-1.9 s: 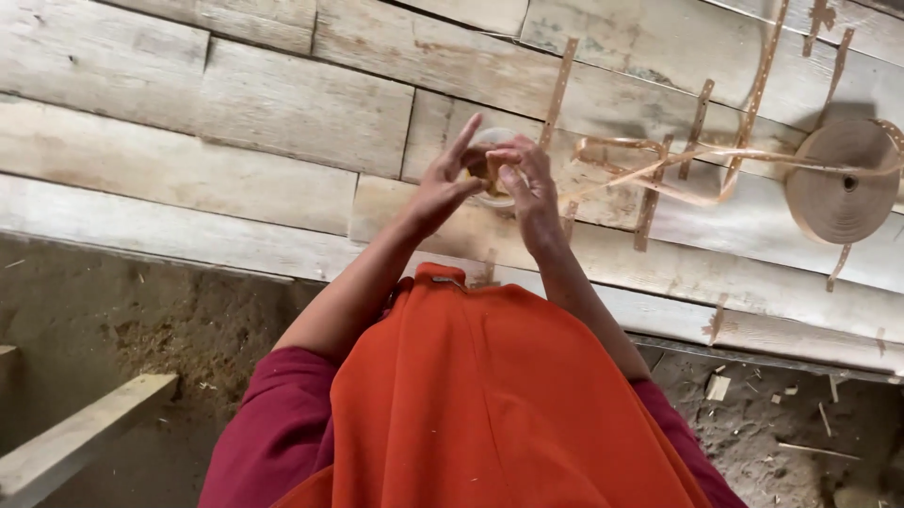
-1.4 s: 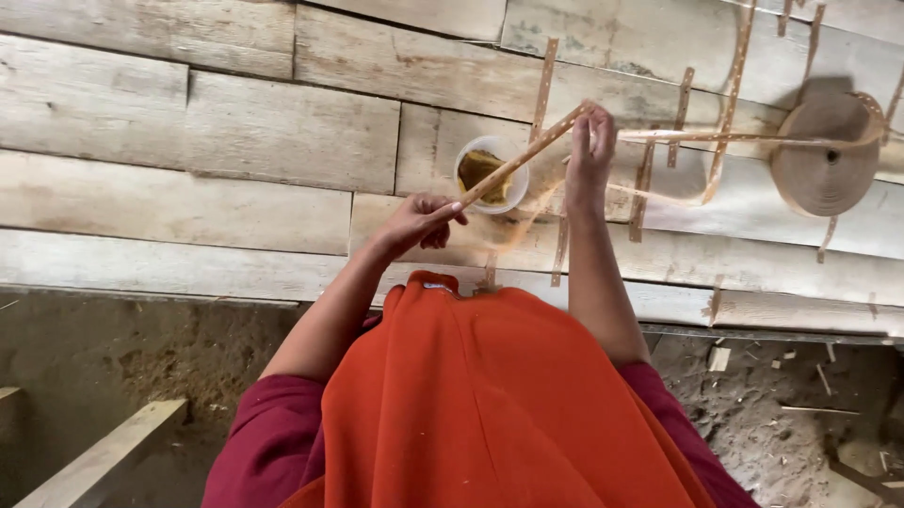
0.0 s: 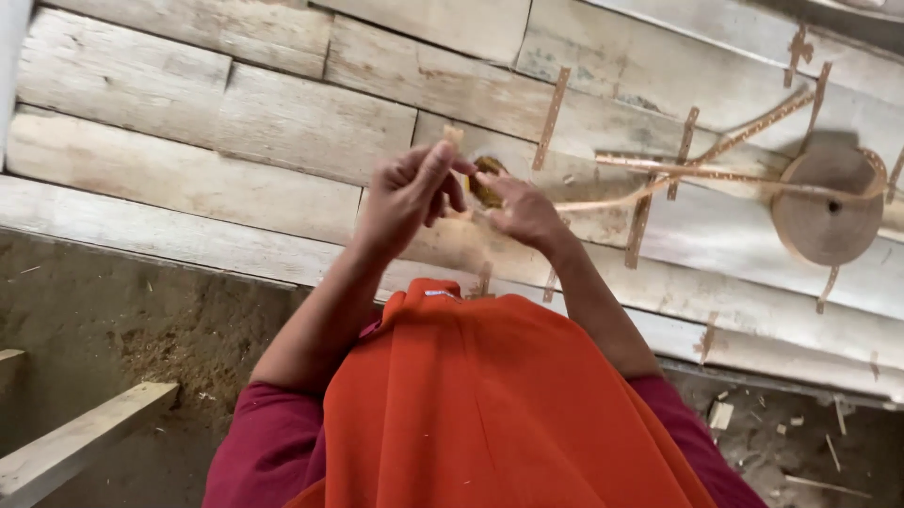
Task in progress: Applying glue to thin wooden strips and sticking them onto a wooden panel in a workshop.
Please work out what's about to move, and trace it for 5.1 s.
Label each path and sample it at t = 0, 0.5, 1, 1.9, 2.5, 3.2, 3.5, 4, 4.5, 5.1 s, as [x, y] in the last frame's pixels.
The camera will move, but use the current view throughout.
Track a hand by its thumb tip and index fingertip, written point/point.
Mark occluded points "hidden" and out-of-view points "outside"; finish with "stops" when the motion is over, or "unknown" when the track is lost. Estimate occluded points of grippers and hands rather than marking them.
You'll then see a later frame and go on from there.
long perforated brown tape strip: [473, 176] [479, 208] [513, 58] [506, 40] [505, 41] [502, 54] [502, 55] [494, 75] [491, 97] [486, 116]
left hand: [439, 146]/[464, 171] [479, 114]/[500, 97] outside outside outside [519, 2]/outside [521, 21]/outside [496, 37]/[522, 10] [500, 48]/[521, 8] [502, 70]/[513, 34]
right hand: [486, 217]/[480, 178] [519, 109]/[521, 92] [508, 92]/[510, 85] [496, 82]/[499, 73] [495, 80]/[497, 74] [493, 86]/[491, 78] [492, 86]/[491, 78] [489, 91]/[488, 82] [492, 92]/[487, 86] [497, 88]/[503, 80]

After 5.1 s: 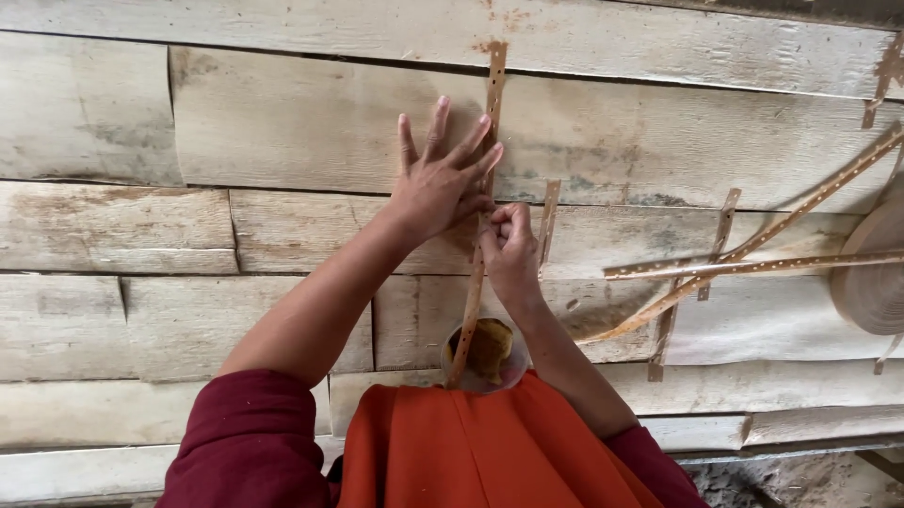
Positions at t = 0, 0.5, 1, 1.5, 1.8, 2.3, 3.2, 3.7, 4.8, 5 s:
long perforated brown tape strip: [477, 268] [479, 298] [537, 285] [540, 280] [548, 282] [541, 276] [547, 275] [550, 295] [574, 292] [574, 292]
left hand: [491, 201]/[501, 149] [502, 218]/[503, 146] [493, 216]/[502, 144] [508, 222]/[508, 137] [510, 219]/[511, 135] [508, 220]/[508, 138] [509, 220]/[507, 139] [507, 227]/[500, 130] [507, 150]/[501, 104] [508, 112]/[510, 66]
right hand: [487, 227]/[494, 217] [480, 230]/[495, 223] [619, 103]/[608, 110] [551, 89]/[527, 74] [544, 102]/[504, 76] [564, 100]/[507, 66] [566, 102]/[516, 77] [546, 134]/[504, 112] [521, 249]/[483, 228] [525, 251]/[480, 225]

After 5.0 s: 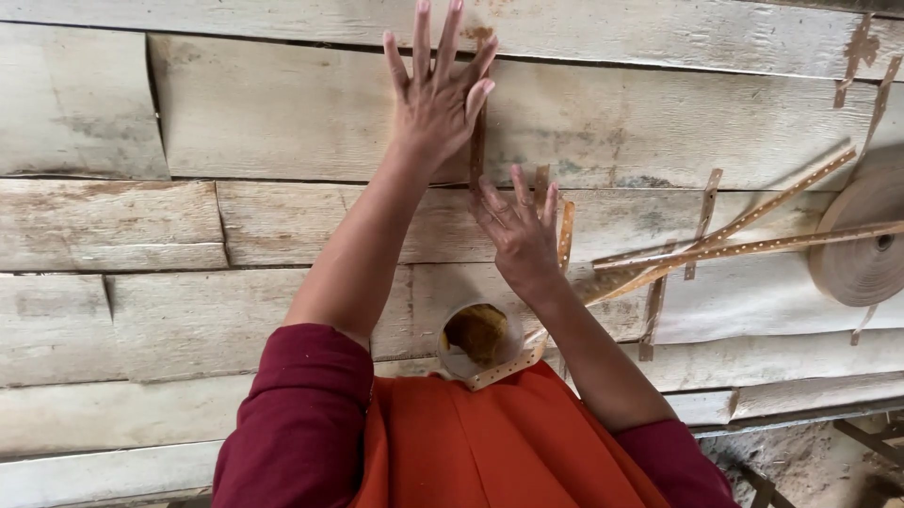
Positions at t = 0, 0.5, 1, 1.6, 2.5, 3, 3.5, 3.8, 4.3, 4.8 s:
long perforated brown tape strip: [562, 261] [562, 261] [562, 261] [549, 357] [543, 361] [524, 339] [525, 307] [443, 393] [481, 486] [489, 402]
left hand: [492, 81]/[492, 33] [488, 86]/[488, 37] [476, 199]/[479, 158] [505, 293]/[509, 251] [477, 425]/[482, 422] [481, 364]/[487, 372] [472, 376]/[475, 385] outside/[420, 507] outside/[489, 473] [483, 370]/[482, 364]
right hand: [513, 222]/[468, 198] [512, 217]/[469, 197] [514, 216]/[478, 207] [544, 270]/[525, 262] [639, 294]/[633, 285] [581, 320]/[579, 325] [500, 333]/[472, 312] [497, 336]/[477, 311] [488, 489]/[482, 454] [493, 442]/[491, 417]

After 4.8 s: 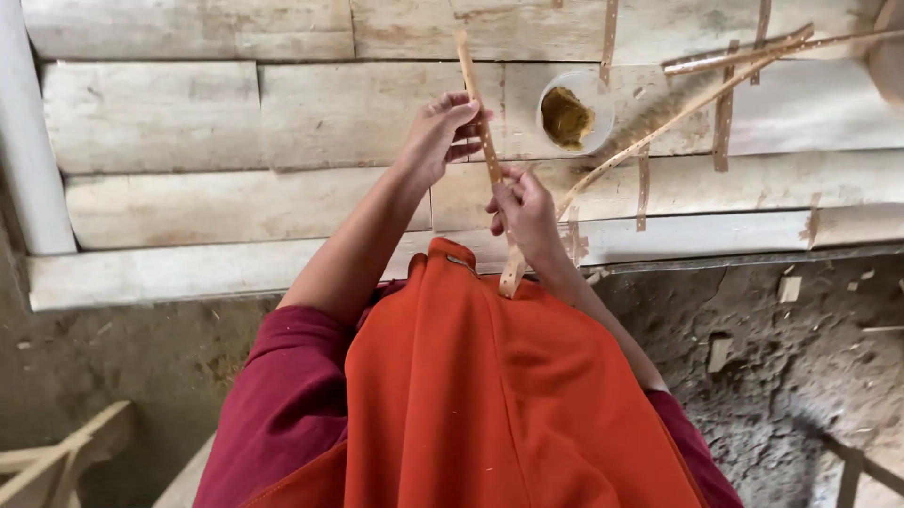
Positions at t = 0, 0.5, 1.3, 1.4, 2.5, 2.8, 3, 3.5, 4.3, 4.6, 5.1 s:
long perforated brown tape strip: [487, 148] [471, 133] [470, 139] [473, 148] [472, 171] [473, 179] [476, 181] [477, 220] [481, 233] [468, 240] [588, 187]
left hand: [476, 107]/[475, 103] [464, 64]/[461, 56] [468, 56]/[460, 39] [469, 79]/[481, 59] [478, 129]/[481, 64] [479, 129]/[489, 110] [481, 148]/[487, 102] [479, 165]/[487, 136] [484, 191]/[487, 129] [471, 186]/[489, 125] [481, 188]/[488, 122]
right hand: [494, 186]/[492, 174] [478, 199]/[476, 192] [471, 189]/[470, 190] [472, 191]/[471, 191] [471, 191]/[471, 195] [473, 192]/[473, 196] [474, 188]/[474, 193] [473, 188]/[473, 197] [473, 198]/[472, 207] [467, 191]/[467, 198] [477, 93]/[508, 88]

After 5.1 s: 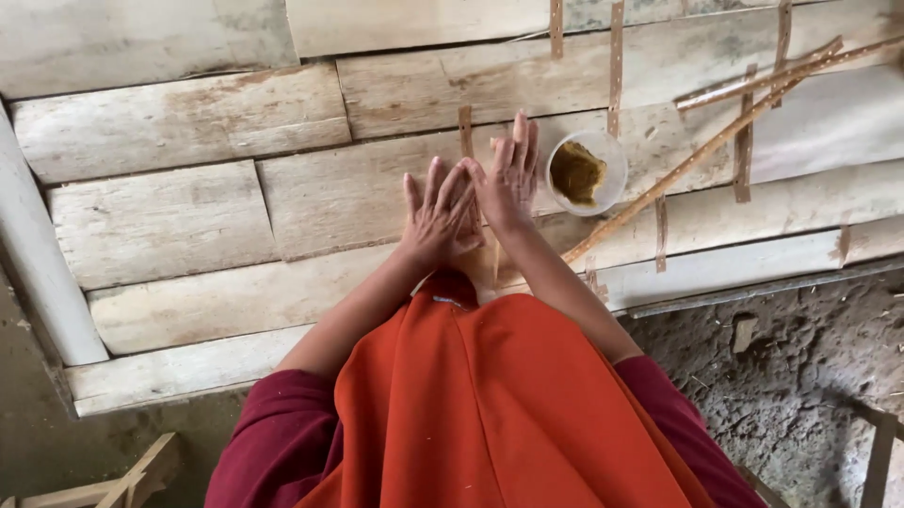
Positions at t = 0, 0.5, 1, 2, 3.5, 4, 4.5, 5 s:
long perforated brown tape strip: [586, 246] [594, 222] [589, 230] [497, 292] [501, 167] [423, 281] [440, 285] [433, 290]
left hand: [477, 246]/[476, 182] [485, 241]/[472, 174] [475, 225]/[474, 176] [476, 210]/[495, 189] [446, 228]/[458, 243] [410, 324]/[424, 298] [414, 282]/[434, 276] [418, 233]/[416, 230]
right hand: [462, 155]/[493, 148] [454, 126]/[504, 74] [457, 102]/[502, 82] [495, 233]/[505, 214] [487, 215]/[469, 175] [444, 270]/[425, 225] [450, 331]/[447, 297] [451, 345]/[451, 332]

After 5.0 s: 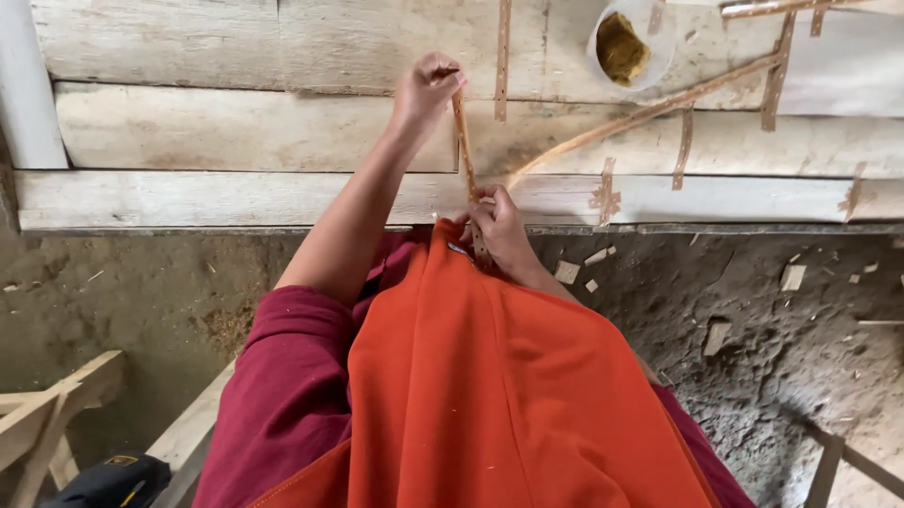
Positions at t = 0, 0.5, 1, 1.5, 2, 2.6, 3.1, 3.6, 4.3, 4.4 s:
long perforated brown tape strip: [465, 145] [464, 146] [465, 146] [469, 146] [473, 166] [475, 174] [479, 181] [483, 217] [533, 195] [604, 130]
left hand: [463, 78]/[461, 74] [468, 76]/[457, 72] [465, 80]/[455, 75] [474, 70]/[470, 60] [481, 120]/[482, 92] [486, 154]/[482, 90] [487, 159]/[491, 124] [493, 188]/[490, 126] [479, 189]/[495, 120] [489, 197]/[485, 111]
right hand: [471, 210]/[473, 198] [469, 205]/[469, 183] [466, 207]/[469, 197] [470, 207]/[470, 201] [470, 203]/[467, 205] [471, 204]/[469, 211] [477, 204]/[472, 209] [478, 200]/[473, 208] [526, 137]/[524, 144] [537, 116]/[558, 116]

